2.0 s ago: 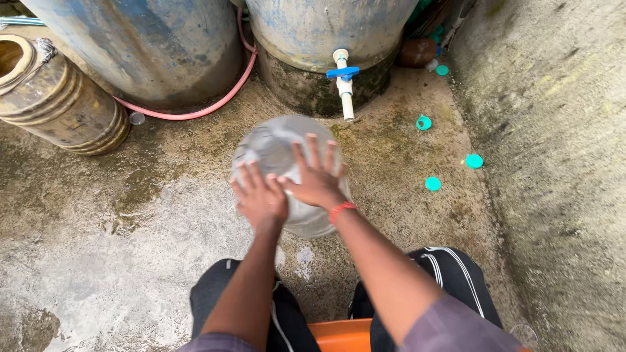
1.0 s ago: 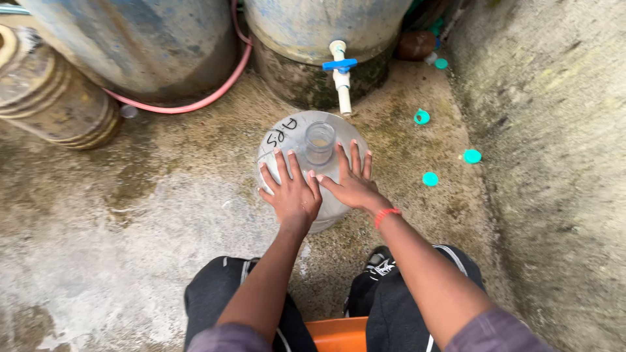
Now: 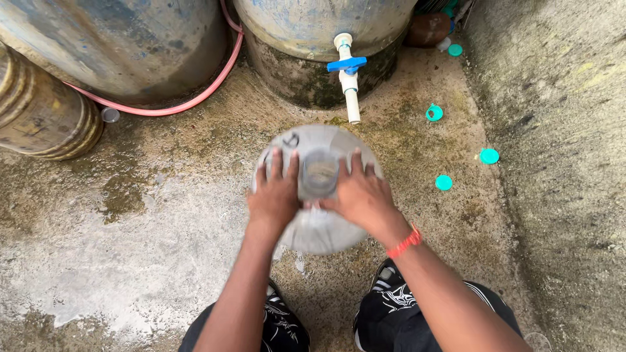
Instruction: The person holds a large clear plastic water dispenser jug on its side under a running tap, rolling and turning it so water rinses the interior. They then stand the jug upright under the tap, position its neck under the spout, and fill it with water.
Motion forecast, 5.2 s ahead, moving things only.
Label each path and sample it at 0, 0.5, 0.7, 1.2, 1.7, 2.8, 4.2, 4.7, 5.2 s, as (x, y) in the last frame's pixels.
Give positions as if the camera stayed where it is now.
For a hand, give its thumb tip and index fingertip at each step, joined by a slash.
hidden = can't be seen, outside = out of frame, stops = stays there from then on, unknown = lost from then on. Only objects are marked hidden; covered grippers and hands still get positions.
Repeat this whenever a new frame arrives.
large clear plastic water jug: (317, 189) (315, 198) (308, 177) (313, 195) (313, 177) (317, 178) (308, 189) (310, 184) (317, 180)
left hand: (311, 207)/(294, 151) (301, 229)/(280, 183) (288, 179)/(276, 151) (302, 209)/(282, 196) (285, 171)/(255, 142) (248, 143)/(232, 135) (246, 132)/(238, 131) (239, 131)/(227, 124) (246, 133)/(231, 123)
right hand: (320, 211)/(342, 159) (318, 226)/(342, 180) (303, 196)/(325, 146) (308, 212)/(328, 158) (297, 171)/(317, 112) (316, 169)/(326, 133) (317, 166)/(323, 156) (322, 161)/(329, 153) (337, 154)/(343, 146)

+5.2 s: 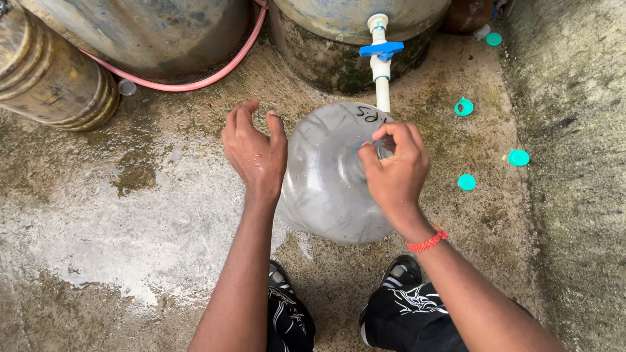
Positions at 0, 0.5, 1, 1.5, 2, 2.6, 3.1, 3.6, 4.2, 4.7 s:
large clear plastic water jug: (342, 173) (344, 183) (353, 199) (356, 190) (356, 184) (353, 185) (358, 180) (362, 188) (360, 191) (353, 198)
left hand: (269, 117)/(254, 105) (270, 117)/(256, 107) (268, 120)/(256, 111) (296, 126)/(280, 107) (328, 150)/(305, 104) (315, 131)/(295, 100) (308, 127)/(294, 103) (303, 124)/(288, 105) (307, 126)/(290, 107) (308, 127)/(292, 107)
right hand: (366, 146)/(374, 138) (362, 151)/(367, 147) (340, 185)/(346, 183) (345, 166)/(352, 163) (342, 156)/(351, 154) (338, 159)/(345, 157) (351, 147)/(357, 147) (355, 149)/(358, 149) (349, 160)/(354, 159) (331, 178)/(336, 176)

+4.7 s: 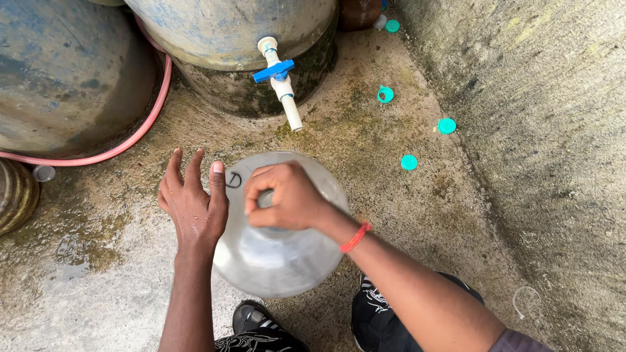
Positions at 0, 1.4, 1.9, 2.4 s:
large clear plastic water jug: (280, 223) (286, 207) (287, 211) (225, 193)
left hand: (219, 167)/(201, 151) (226, 165)/(208, 150) (254, 175)/(231, 150) (221, 176)/(189, 158)
right hand: (252, 211)/(256, 208) (284, 164)/(288, 164) (276, 178)/(280, 175) (275, 146)/(277, 130)

